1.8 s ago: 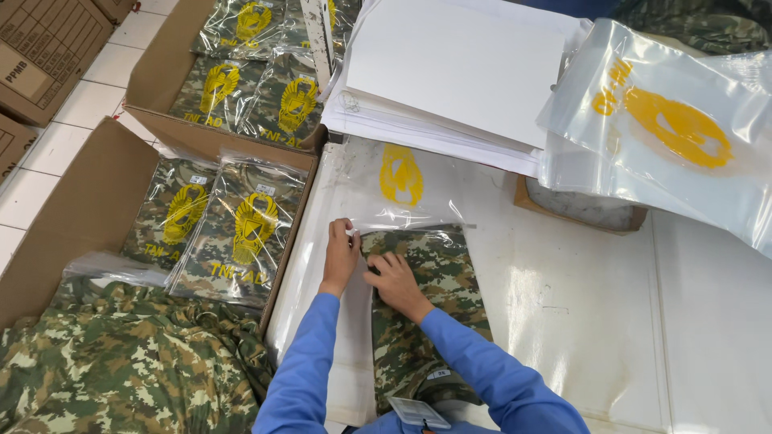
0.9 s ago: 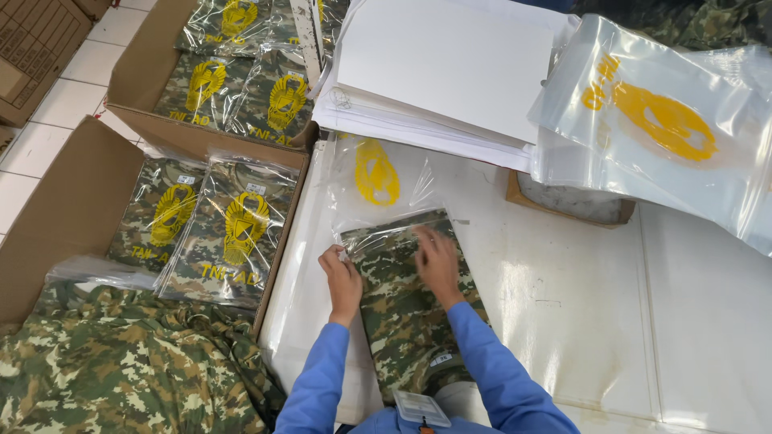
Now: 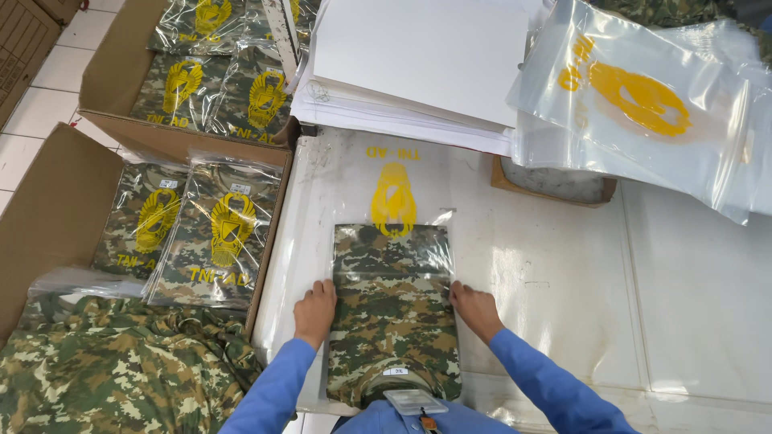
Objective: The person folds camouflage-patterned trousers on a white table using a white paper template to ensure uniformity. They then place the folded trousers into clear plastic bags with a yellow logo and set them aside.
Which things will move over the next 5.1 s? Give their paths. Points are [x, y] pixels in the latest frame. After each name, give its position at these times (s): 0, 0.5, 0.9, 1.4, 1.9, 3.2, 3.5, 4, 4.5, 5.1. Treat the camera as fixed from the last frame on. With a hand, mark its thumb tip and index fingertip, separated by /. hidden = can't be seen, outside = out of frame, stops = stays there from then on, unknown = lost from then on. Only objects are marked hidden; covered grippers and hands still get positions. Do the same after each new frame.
folded camouflage shirt: [393, 313] [393, 313] [405, 276] [464, 303] [278, 290] [211, 239] stops
clear plastic bag with yellow logo: [393, 207] [394, 306] [406, 266] [464, 286] [283, 271] [212, 232] stops
camouflage shirt: [127, 371] [127, 371] [127, 371] [127, 371] [127, 371] [164, 415] outside outside outside [455, 295]
left hand: [332, 296]/[325, 302] [330, 406]/[326, 413] [420, 409]/[423, 380] [445, 433]/[438, 396] outside outside outside outside outside [337, 330]/[316, 317]
right hand: [455, 302]/[459, 304] [462, 402]/[464, 407] [534, 283]/[555, 266] [516, 345]/[517, 332] [334, 311]/[332, 291] outside outside outside outside [592, 408]/[590, 386]

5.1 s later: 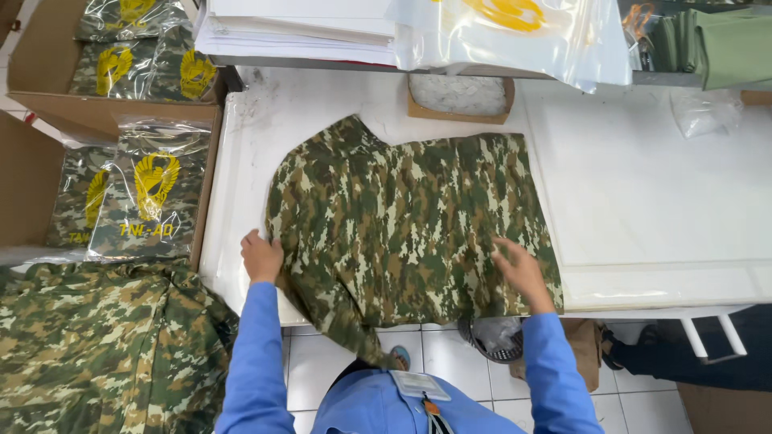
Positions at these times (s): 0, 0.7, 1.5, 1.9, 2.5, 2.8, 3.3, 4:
camouflage shirt: [404, 229] [393, 236] [389, 205] [385, 198] [381, 202] [377, 182] stops
left hand: [277, 243]/[257, 235] [291, 250]/[275, 235] [282, 187]/[269, 181] [256, 189]/[242, 182] [262, 300]/[253, 305] [293, 232]/[285, 216] [309, 171]/[294, 152] [312, 167]/[300, 148]
right hand: [495, 259]/[494, 245] [510, 245]/[522, 225] [474, 167]/[490, 152] [477, 201]/[487, 186] [498, 242]/[510, 228] [489, 227]/[502, 213] [430, 169]/[435, 156] [359, 87]/[359, 83]

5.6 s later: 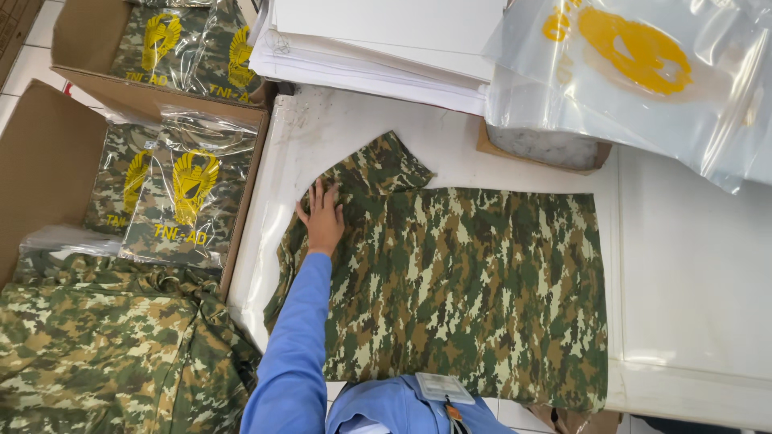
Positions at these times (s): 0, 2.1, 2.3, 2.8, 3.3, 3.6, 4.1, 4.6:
white paper template sheet: [386, 27] [386, 27] outside [390, 8] [377, 17] outside [361, 3] [468, 291]
right hand: [453, 397]/[458, 393] [434, 80]/[434, 49] [448, 75]/[431, 73] [438, 130]/[429, 106] [456, 126]/[449, 83] [462, 137]/[453, 66] [520, 93]/[499, 66] [509, 381]/[505, 368]

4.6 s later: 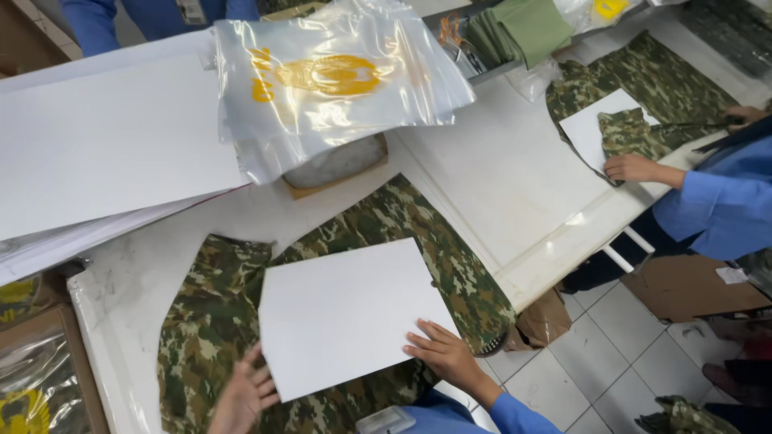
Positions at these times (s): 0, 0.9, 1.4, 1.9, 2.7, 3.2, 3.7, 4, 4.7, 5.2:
camouflage shirt: [356, 283] [356, 283] [356, 283] [356, 283] [354, 322] [376, 335] [371, 330] [367, 325] [349, 327] [352, 343]
white paper template sheet: [353, 316] [304, 372] [274, 393] [272, 389] [289, 410] stops
left hand: [237, 361]/[265, 350] outside outside outside [187, 323]/[175, 325] outside/[213, 423] outside [225, 433]/outside outside outside
right hand: [418, 362]/[406, 355] [376, 336]/[373, 328] [351, 341]/[349, 336] [343, 344]/[349, 338] [393, 204]/[379, 187] [463, 270]/[455, 263] [272, 352]/[258, 348] [387, 365]/[377, 357] [508, 331]/[510, 331] [531, 321]/[525, 314]

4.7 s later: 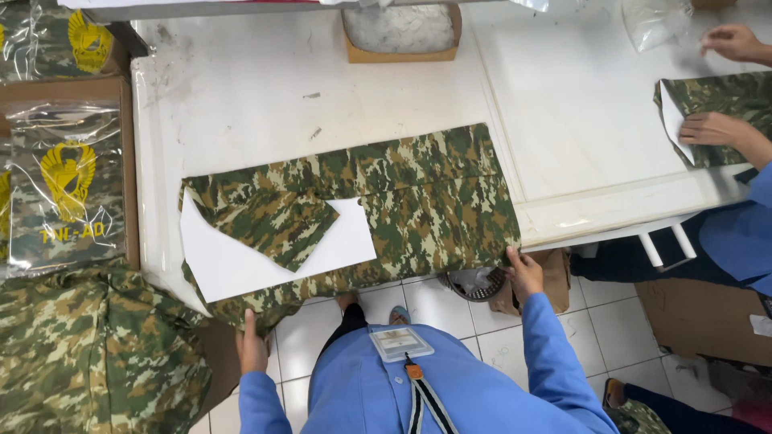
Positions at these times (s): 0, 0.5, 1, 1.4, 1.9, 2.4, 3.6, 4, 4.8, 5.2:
camouflage shirt: [362, 217] [363, 229] [367, 218] [360, 219] [356, 218] [359, 222] [361, 224] [351, 211] [344, 220] [344, 218]
small clear plastic clip: hidden hidden hidden hidden hidden hidden hidden [232, 204] [209, 251] [209, 255]
left hand: [251, 318]/[244, 315] [244, 292]/[238, 297] [250, 282]/[218, 272] [228, 272]/[229, 278] [234, 262]/[229, 269] [244, 252]/[240, 246] [250, 267]/[226, 266] [233, 256]/[219, 254] [237, 263]/[223, 262] [236, 261]/[221, 260]
right hand: [510, 255]/[511, 260] [537, 247]/[534, 240] [495, 210]/[512, 204] [278, 238]/[281, 210] [293, 208]/[279, 197] [243, 248]/[250, 243] [376, 54]/[377, 53] [251, 207]/[242, 203] [231, 250]/[231, 254] [233, 257]/[222, 255]

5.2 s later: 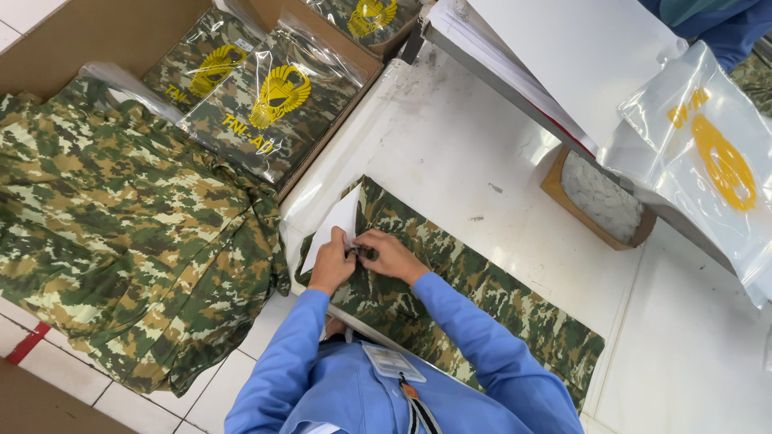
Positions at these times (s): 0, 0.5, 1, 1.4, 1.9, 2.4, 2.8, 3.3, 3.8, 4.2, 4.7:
camouflage shirt: [446, 293] [449, 298] [434, 293] [428, 291] [404, 265] [374, 259] [382, 290] [383, 276] [480, 203] [456, 248] [456, 248]
white paper template sheet: [338, 223] [338, 223] [338, 223] [338, 223] [338, 223] [326, 200] [401, 204] [405, 193] [478, 278] hidden hidden
small clear plastic clip: [355, 250] [366, 237] [366, 237] [366, 237] [366, 237] hidden hidden hidden hidden hidden hidden
left hand: [353, 260]/[345, 252] [349, 254]/[341, 245] [435, 317]/[450, 278] [435, 322]/[448, 300] [427, 289]/[428, 280] [336, 273]/[313, 269] [351, 220]/[347, 216] [375, 199]/[359, 192] [411, 255]/[442, 255] [392, 313]/[410, 315] [392, 305]/[401, 310]
right hand: [362, 262]/[357, 254] [380, 276]/[373, 257] [586, 377]/[580, 350] [570, 380]/[575, 384] [497, 293]/[510, 283] [450, 256]/[453, 246] [449, 239]/[450, 239] [459, 221]/[467, 220] [545, 301]/[550, 291] [664, 297]/[665, 278] [752, 256]/[756, 258]

